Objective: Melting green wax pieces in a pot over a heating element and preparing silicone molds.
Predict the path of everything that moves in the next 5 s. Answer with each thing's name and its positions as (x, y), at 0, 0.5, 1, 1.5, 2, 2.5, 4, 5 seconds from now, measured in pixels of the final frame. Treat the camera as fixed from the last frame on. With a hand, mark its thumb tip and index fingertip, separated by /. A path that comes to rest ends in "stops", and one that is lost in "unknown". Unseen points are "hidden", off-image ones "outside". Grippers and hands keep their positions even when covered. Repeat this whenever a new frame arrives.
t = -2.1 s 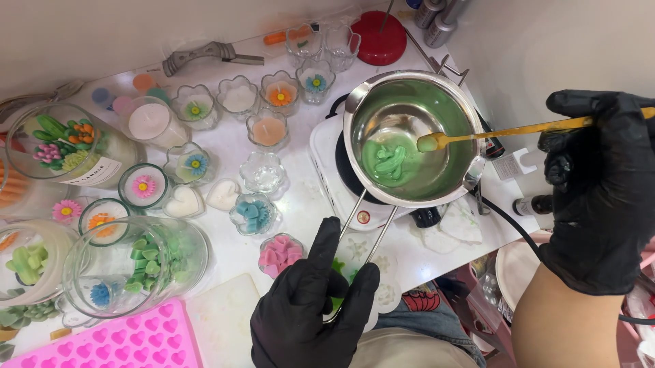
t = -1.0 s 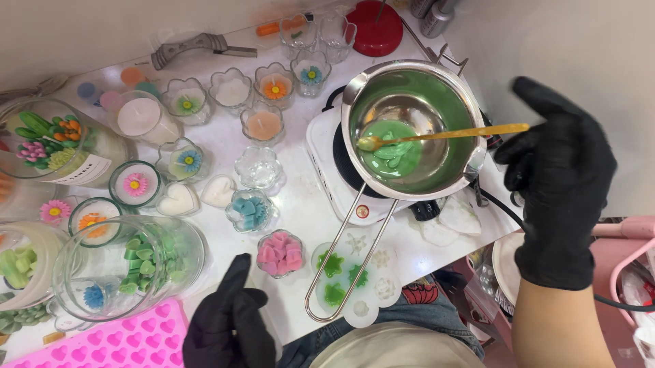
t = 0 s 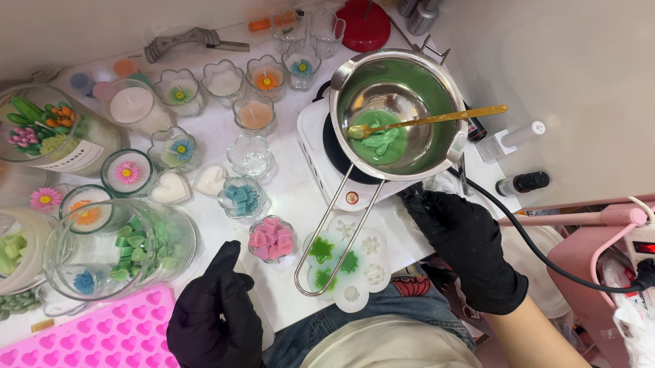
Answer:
left hand: (228, 276)/(227, 253) (279, 303)/(272, 277) (333, 316)/(298, 263) (333, 310)/(297, 265) (331, 301)/(301, 271) (328, 301)/(304, 270) (330, 304)/(306, 275) (330, 307)/(297, 273)
right hand: (414, 212)/(422, 205) (433, 230)/(432, 211) (379, 282)/(380, 223) (382, 284)/(373, 209) (387, 278)/(366, 207) (385, 278)/(369, 207) (388, 282)/(368, 211) (389, 282)/(369, 213)

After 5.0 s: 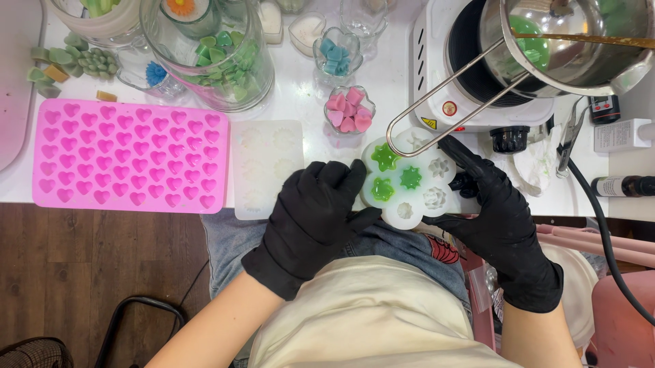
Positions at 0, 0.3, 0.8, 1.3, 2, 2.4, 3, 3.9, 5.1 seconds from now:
left hand: (371, 211)/(359, 161) (348, 212)/(337, 159) (364, 213)/(353, 168) (366, 207)/(354, 166) (367, 206)/(355, 165) (366, 205)/(354, 165) (367, 207)/(356, 164) (366, 210)/(355, 168) (371, 213)/(365, 171)
right hand: (428, 225)/(448, 145) (425, 226)/(457, 143) (420, 226)/(448, 144) (419, 221)/(442, 150) (419, 224)/(446, 143) (413, 219)/(443, 147) (415, 221)/(444, 144) stops

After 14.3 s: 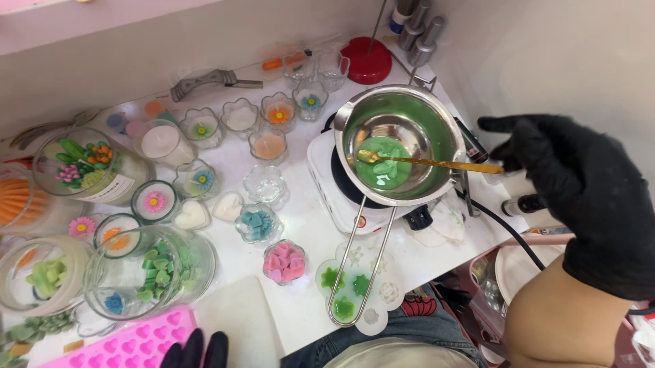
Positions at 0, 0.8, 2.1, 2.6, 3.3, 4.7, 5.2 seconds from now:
steel melting pot with wire handle: (398, 146) (403, 146) (414, 169) (418, 168) (413, 163) (397, 151) (398, 150)
long gold stirring spoon: (432, 163) (455, 153) (502, 156) (476, 168) (523, 179) (507, 179) (478, 173)
right hand: (519, 138)/(503, 124) (465, 153)/(462, 149) (542, 139)/(530, 148) (519, 146)/(496, 150) (557, 162)/(538, 170) (552, 189)/(546, 189) (509, 178)/(519, 170)

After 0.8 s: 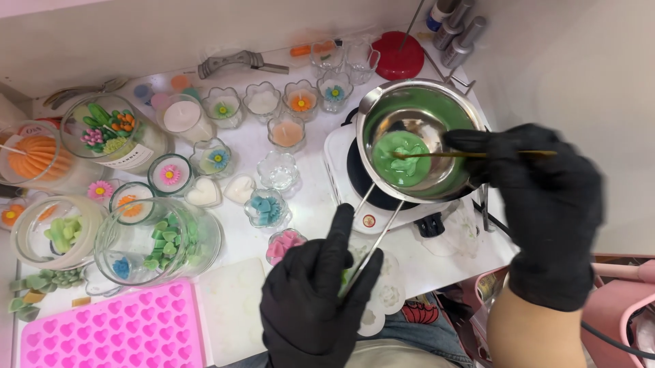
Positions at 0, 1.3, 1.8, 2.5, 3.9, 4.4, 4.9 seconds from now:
steel melting pot with wire handle: (421, 142) (429, 167) (433, 165) (429, 160) (415, 146) stops
long gold stirring spoon: (473, 154) (521, 164) (492, 175) (539, 190) (523, 188) (493, 178) (477, 185)
left hand: (371, 265)/(345, 210) (358, 288)/(347, 235) (367, 287)/(361, 232) (361, 279)/(351, 229) (355, 266)/(331, 215) unknown
right hand: (483, 155)/(481, 150) (565, 150)/(551, 159) (540, 157)/(516, 159) (577, 176)/(556, 183) (568, 202)/(562, 203) (525, 186)/(537, 180) (503, 194)/(517, 185)

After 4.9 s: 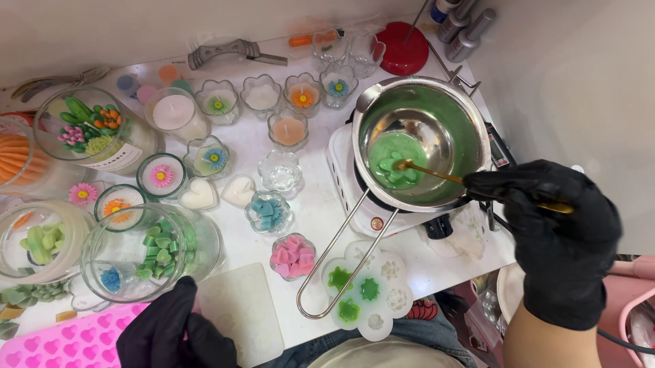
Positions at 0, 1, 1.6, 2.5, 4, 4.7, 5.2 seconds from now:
long gold stirring spoon: (481, 186) (489, 184) (510, 181) (489, 169) (499, 184) (489, 169) (490, 178)
right hand: (509, 196)/(524, 187) (523, 189)/(533, 182) (534, 178)/(546, 170) (518, 172)/(524, 168) (522, 181)/(533, 176) (522, 176)/(533, 173) (516, 175)/(526, 165)

